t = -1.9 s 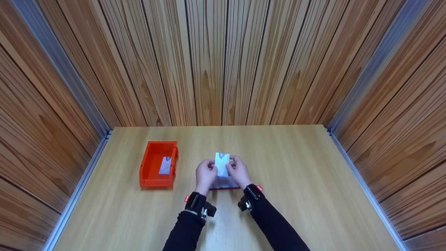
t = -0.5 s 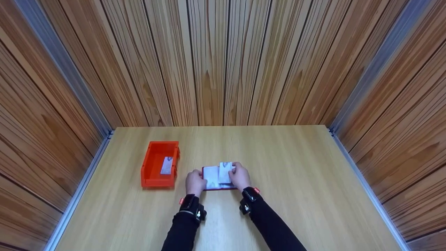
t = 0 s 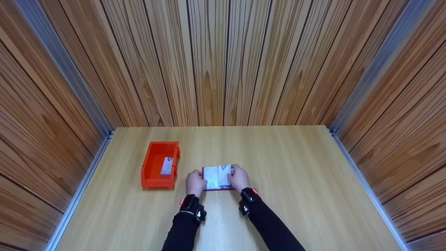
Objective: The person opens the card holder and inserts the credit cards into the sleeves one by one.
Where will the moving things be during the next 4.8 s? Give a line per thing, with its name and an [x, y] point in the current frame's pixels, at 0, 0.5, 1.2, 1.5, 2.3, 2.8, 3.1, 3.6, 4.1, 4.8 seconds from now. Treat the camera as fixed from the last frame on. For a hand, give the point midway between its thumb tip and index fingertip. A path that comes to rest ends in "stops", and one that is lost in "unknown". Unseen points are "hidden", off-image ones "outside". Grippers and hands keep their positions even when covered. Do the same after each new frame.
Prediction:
white credit card: [224, 175] [222, 177] [216, 177] [212, 177] stops
right hand: [233, 171] [231, 174] [226, 174] [223, 177] [224, 174] [230, 169] [234, 168] [235, 169] [235, 172] [230, 174]

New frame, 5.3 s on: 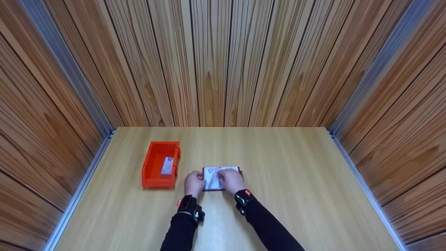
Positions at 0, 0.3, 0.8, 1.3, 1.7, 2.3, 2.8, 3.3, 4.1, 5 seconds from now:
left hand: [207, 178] [207, 178] [207, 176] [211, 180] [210, 183] [209, 184] [209, 183] [209, 183] [209, 183] [204, 166]
right hand: [223, 178] [221, 177] [220, 177] [220, 177] [220, 177] [220, 177] [227, 168] [238, 171] [240, 175] [240, 175]

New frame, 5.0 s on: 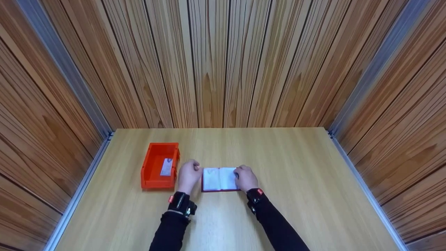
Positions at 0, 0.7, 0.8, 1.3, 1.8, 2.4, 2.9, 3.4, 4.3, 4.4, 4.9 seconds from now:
white credit card: [167, 167] [167, 167] [167, 167] [167, 167] [167, 166] [167, 165] [169, 165] [169, 164] [173, 145] [175, 145] [189, 147]
left hand: [204, 167] [170, 155] [168, 157] [168, 164] [169, 170] [169, 170] [170, 170] [170, 170] [171, 150] [173, 149] [186, 151]

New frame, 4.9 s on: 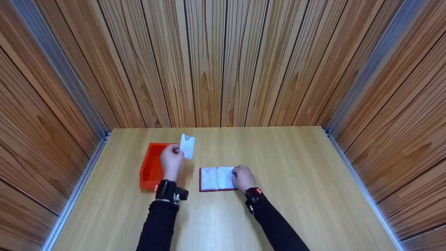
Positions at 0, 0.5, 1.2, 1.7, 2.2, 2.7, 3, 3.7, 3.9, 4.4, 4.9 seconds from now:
white credit card: [187, 146] [203, 156] [219, 168] [220, 169] [221, 171] [223, 173] [223, 174] [222, 175] [222, 176] [219, 177] [215, 178]
left hand: [183, 151] [199, 161] [214, 172] [215, 173] [207, 173] [205, 178] stops
right hand: [236, 175] [233, 166] [228, 166] [229, 167] [231, 168] [233, 169] [232, 170] [231, 171] [231, 172] [228, 173] [226, 174]

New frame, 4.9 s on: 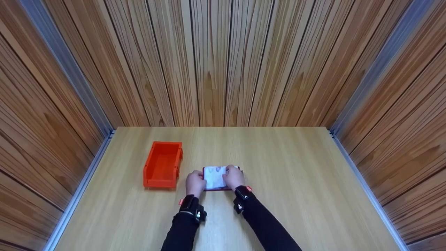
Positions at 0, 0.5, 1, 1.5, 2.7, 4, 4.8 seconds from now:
left hand: [206, 179] [207, 178] [207, 179] [207, 179] [207, 179] [206, 179] [213, 171]
right hand: [229, 174] [224, 175] [223, 179] [226, 171] [248, 172] [251, 175] [251, 175]

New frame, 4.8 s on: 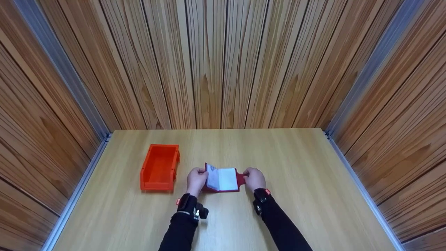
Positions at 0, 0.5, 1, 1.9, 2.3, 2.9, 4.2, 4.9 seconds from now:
left hand: [210, 172] [218, 171] [225, 177] [229, 182] stops
right hand: [248, 177] [248, 177] [248, 177] [248, 176] [248, 176] [247, 174] [239, 176] [237, 176]

